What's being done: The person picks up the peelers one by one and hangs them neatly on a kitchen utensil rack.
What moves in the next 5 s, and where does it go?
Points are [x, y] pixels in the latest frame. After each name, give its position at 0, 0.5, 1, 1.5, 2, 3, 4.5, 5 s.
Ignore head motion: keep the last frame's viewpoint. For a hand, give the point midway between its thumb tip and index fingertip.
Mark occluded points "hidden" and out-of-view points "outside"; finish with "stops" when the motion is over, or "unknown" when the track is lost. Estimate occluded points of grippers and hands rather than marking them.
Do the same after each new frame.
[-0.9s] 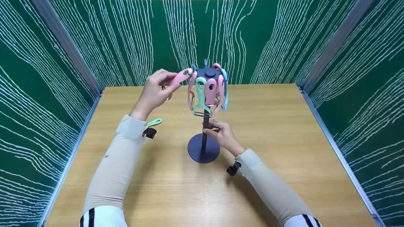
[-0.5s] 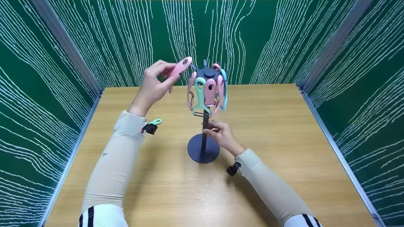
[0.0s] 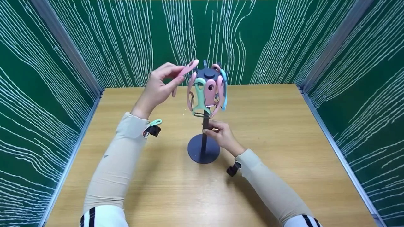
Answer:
pink peeler: [184, 72] [187, 79] [187, 86] [190, 91] stops
left hand: [194, 72] [197, 79] [198, 86] [200, 93] [199, 92] [181, 103] [161, 125] [160, 124]

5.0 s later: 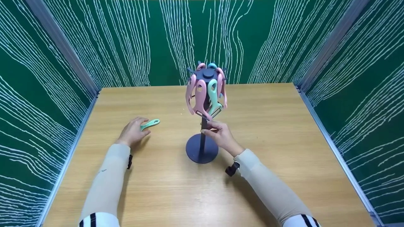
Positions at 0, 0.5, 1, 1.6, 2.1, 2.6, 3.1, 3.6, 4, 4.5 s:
mint green peeler: [148, 125] [149, 125] [151, 127] [153, 124] [157, 116] [160, 112] [161, 106] [165, 97] [169, 91] [172, 84]
left hand: [157, 124] [155, 125] [156, 129] [159, 127] [164, 118] [168, 113] [173, 105] [176, 97] [181, 89] [184, 82]

